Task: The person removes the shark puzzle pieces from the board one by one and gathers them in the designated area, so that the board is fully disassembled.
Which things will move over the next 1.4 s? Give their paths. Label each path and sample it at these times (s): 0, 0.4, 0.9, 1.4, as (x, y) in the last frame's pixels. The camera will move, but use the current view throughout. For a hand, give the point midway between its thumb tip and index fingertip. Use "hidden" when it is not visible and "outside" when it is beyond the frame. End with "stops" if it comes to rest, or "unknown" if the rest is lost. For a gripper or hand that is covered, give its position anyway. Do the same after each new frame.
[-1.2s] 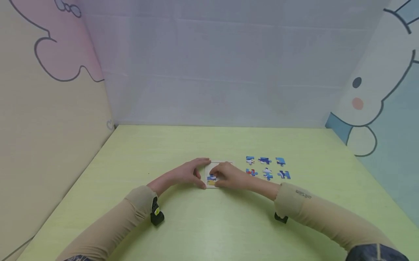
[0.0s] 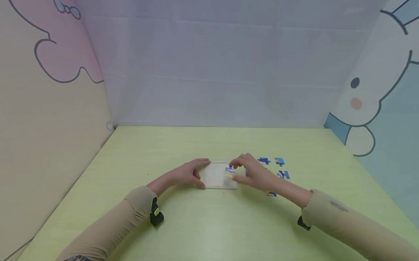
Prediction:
blue and yellow puzzle piece: (230, 173) (243, 182) (251, 189) (252, 190)
right hand: (230, 172) (244, 182) (251, 189) (252, 190)

